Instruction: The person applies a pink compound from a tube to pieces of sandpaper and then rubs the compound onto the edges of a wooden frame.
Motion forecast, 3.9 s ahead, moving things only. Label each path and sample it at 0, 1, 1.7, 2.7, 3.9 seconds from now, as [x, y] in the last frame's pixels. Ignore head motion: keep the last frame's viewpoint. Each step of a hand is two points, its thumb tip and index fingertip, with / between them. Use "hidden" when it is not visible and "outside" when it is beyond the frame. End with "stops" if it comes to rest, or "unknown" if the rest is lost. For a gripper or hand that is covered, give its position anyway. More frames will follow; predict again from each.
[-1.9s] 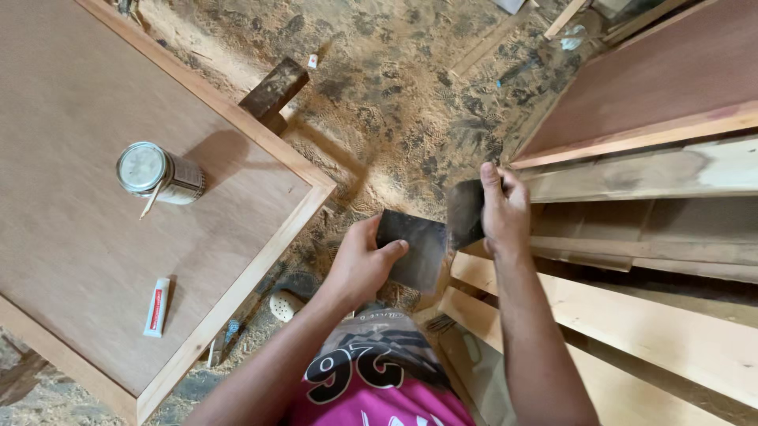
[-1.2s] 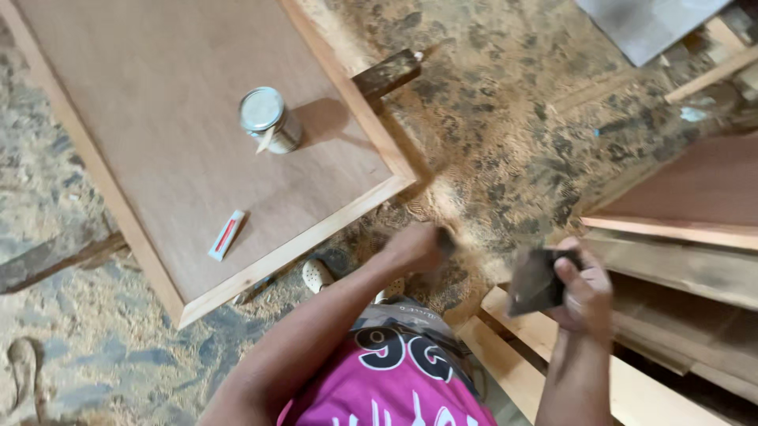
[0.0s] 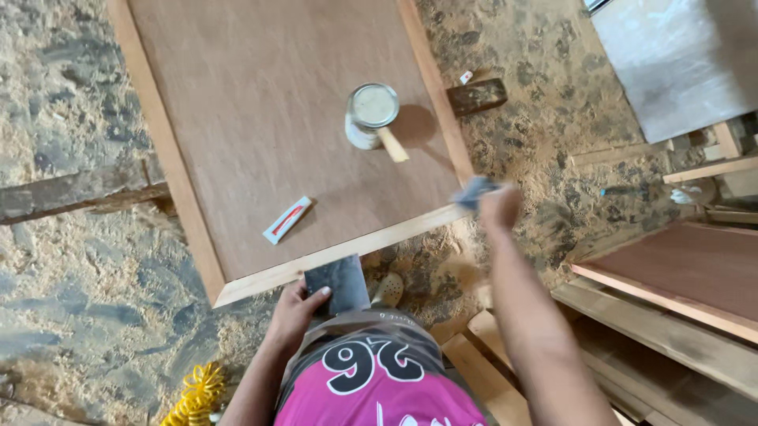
dark square metal scraper: [336, 284] [305, 243] [322, 250] [310, 127] [403, 80]
dark square metal scraper: [476, 193] [396, 207] stops
tin can of filler: [370, 120] [370, 120] [370, 120] [370, 120] [399, 116]
round metal can lid: [373, 104] [372, 102] [395, 93] stops
long wooden stir stick: [391, 143] [391, 143] [391, 143] [404, 100] [460, 147]
left hand: [327, 291]/[331, 292] [295, 253]/[297, 251] [315, 261]/[316, 258] [305, 136]/[310, 135] [393, 93]/[391, 86]
right hand: [485, 196]/[488, 193] [365, 118]/[380, 70] [420, 92]/[425, 96] [395, 100]/[392, 100] [476, 139]/[463, 140]

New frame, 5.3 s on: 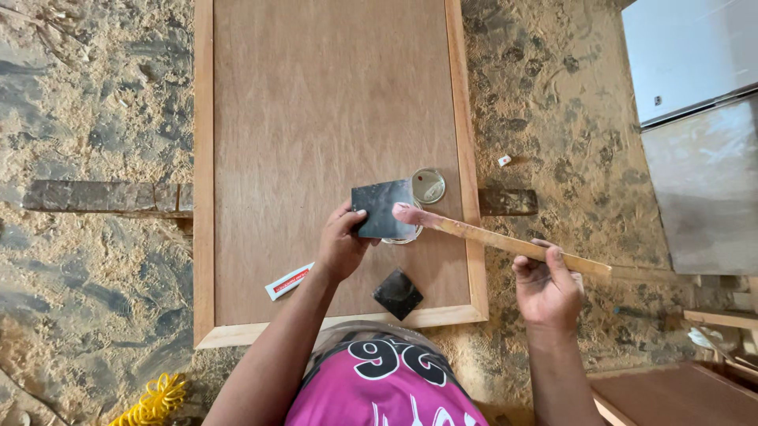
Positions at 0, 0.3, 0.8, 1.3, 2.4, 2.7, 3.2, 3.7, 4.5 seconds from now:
dark square metal scraper: [384, 209] [385, 217] [388, 230] [373, 229] [360, 213] [354, 184] [380, 172] [425, 182] [364, 177]
tin can of filler: [404, 237] [404, 237] [404, 237] [404, 237] [404, 237] [404, 237] [404, 237] [419, 216] [408, 228]
long wooden stir stick: [502, 243] [502, 242] [521, 256] [530, 265] [553, 278] [485, 244] [449, 222] [487, 239] [496, 238]
left hand: [360, 213]/[372, 206] [359, 216]/[374, 203] [364, 222]/[380, 211] [350, 221]/[377, 203] [339, 212]/[358, 194] [339, 192]/[346, 185] [371, 183]/[369, 172] [415, 192]/[407, 182] [351, 182]/[357, 177]
right hand: [558, 247]/[541, 242] [558, 249]/[538, 241] [565, 271]/[553, 272] [560, 277]/[558, 273] [592, 297]/[577, 297] [493, 241]/[487, 238] [440, 212]/[437, 213] [491, 223]/[479, 228] [537, 235]/[522, 238]

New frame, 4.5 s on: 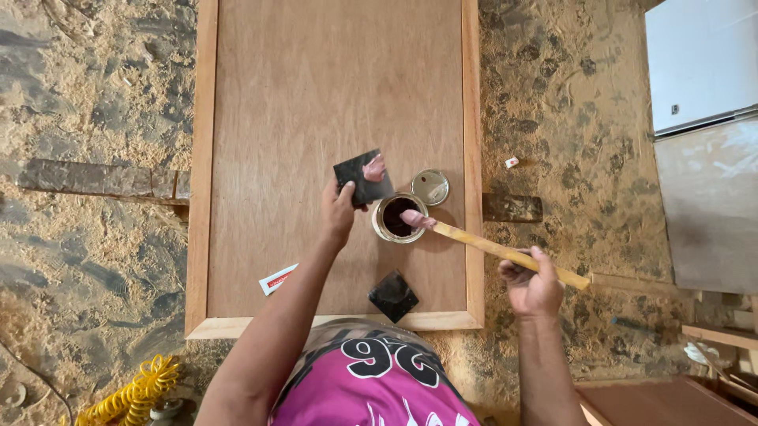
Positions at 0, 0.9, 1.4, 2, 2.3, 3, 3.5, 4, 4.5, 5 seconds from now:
dark square metal scraper: [364, 178] [415, 210] [413, 204] [404, 202] [412, 207] [409, 201] [405, 198] [382, 186] [356, 217] [262, 303]
long wooden stir stick: [495, 248] [534, 251] [552, 276] [546, 277] [551, 277] [551, 276] [525, 288] [498, 300] [449, 236] [452, 232]
left hand: [350, 182]/[357, 177] [387, 207]/[411, 189] [380, 201]/[397, 191] [375, 201]/[388, 199] [383, 204]/[397, 203] [381, 202]/[396, 206] [379, 202]/[393, 205] [358, 193]/[372, 192] [325, 217]/[343, 202] [247, 320]/[243, 310]
right hand: [537, 249]/[522, 251] [584, 282]/[574, 275] [592, 307]/[585, 303] [614, 321]/[602, 318] [625, 326]/[611, 323] [611, 325]/[606, 310] [565, 350]/[564, 340] [528, 351]/[523, 345] [445, 237]/[440, 222] [389, 302]/[410, 283]

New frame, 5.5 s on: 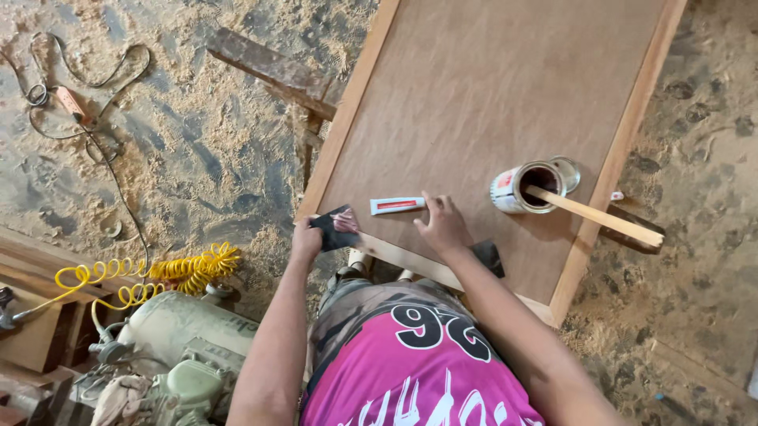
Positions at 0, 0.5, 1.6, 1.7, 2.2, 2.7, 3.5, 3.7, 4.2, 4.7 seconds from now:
white and red tube: [397, 205] [400, 214] [430, 232] [424, 229] [422, 222] [454, 227] [486, 263] [476, 255] [439, 247] [458, 246]
small white tube cap: [422, 202] [429, 223] hidden hidden [411, 212] [431, 205] [449, 168] stops
left hand: [317, 232]/[319, 223] [311, 217]/[302, 193] [428, 216]/[414, 222] [420, 208]/[415, 205] [411, 218]/[418, 202] [435, 185]/[427, 210] [444, 163]/[451, 153] [458, 195]/[464, 182] [439, 245]/[453, 244] [450, 254]/[461, 246]
right hand: [416, 222]/[424, 193] [421, 227]/[423, 221] [420, 237]/[420, 236] [414, 232]/[414, 230] [412, 228]/[415, 232] [442, 233]/[445, 229] [484, 260]/[483, 251] [478, 256]/[481, 247] [485, 271]/[515, 267] [495, 270]/[507, 270]

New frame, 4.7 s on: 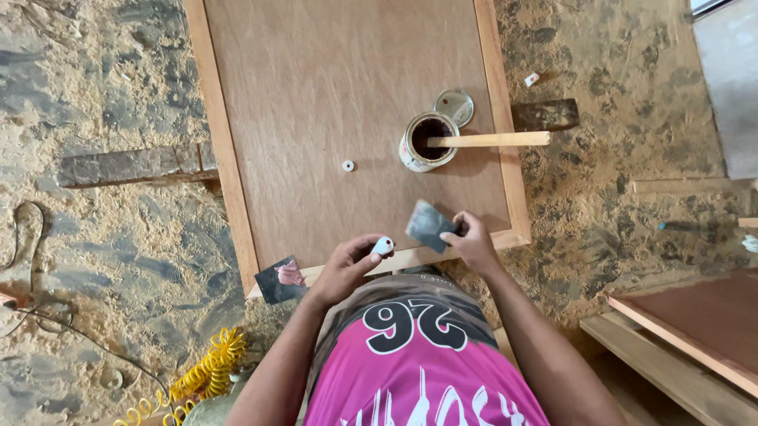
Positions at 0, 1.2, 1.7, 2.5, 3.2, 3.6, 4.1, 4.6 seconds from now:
dark square metal scraper: [431, 226] [466, 289] [463, 286] [464, 282] [464, 281] [461, 280] [454, 276] [443, 272]
white and red tube: [381, 247] [385, 283] [383, 285] [384, 282] [381, 280] [380, 280] [374, 278] [363, 277]
left hand: [380, 257]/[389, 241] [385, 287]/[394, 285] [378, 288]/[387, 283] [373, 286]/[384, 282] [369, 287]/[386, 274] [363, 289]/[384, 275] [360, 288]/[377, 272] [347, 289]/[355, 274]
right hand: [441, 234]/[453, 226] [467, 270]/[472, 270] [461, 268]/[461, 265] [458, 263]/[459, 261] [458, 259]/[460, 258] [454, 259]/[456, 256] [447, 254]/[448, 251] [433, 253]/[435, 248]

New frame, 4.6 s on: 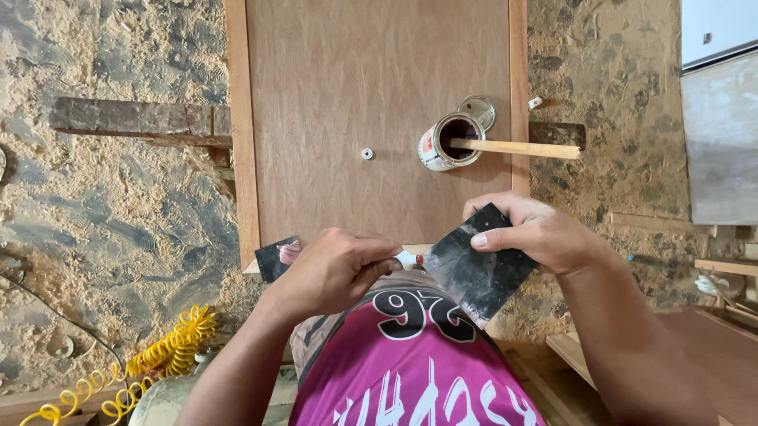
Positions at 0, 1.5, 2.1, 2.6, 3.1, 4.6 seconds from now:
dark square metal scraper: [478, 264] [307, 276] [296, 282] [303, 272] [315, 267] [490, 238]
white and red tube: [405, 258] [211, 323] [193, 327] [211, 309] [206, 305] [385, 148]
left hand: [387, 269]/[397, 255] [252, 312]/[255, 301] [238, 315]/[242, 303] [245, 299]/[247, 295] [249, 293]/[252, 279] [379, 164]/[376, 146]
right hand: [476, 243]/[476, 239] [292, 265]/[298, 262] [283, 270]/[286, 266] [297, 260]/[298, 257] [311, 254]/[307, 248] [497, 225]/[499, 224]

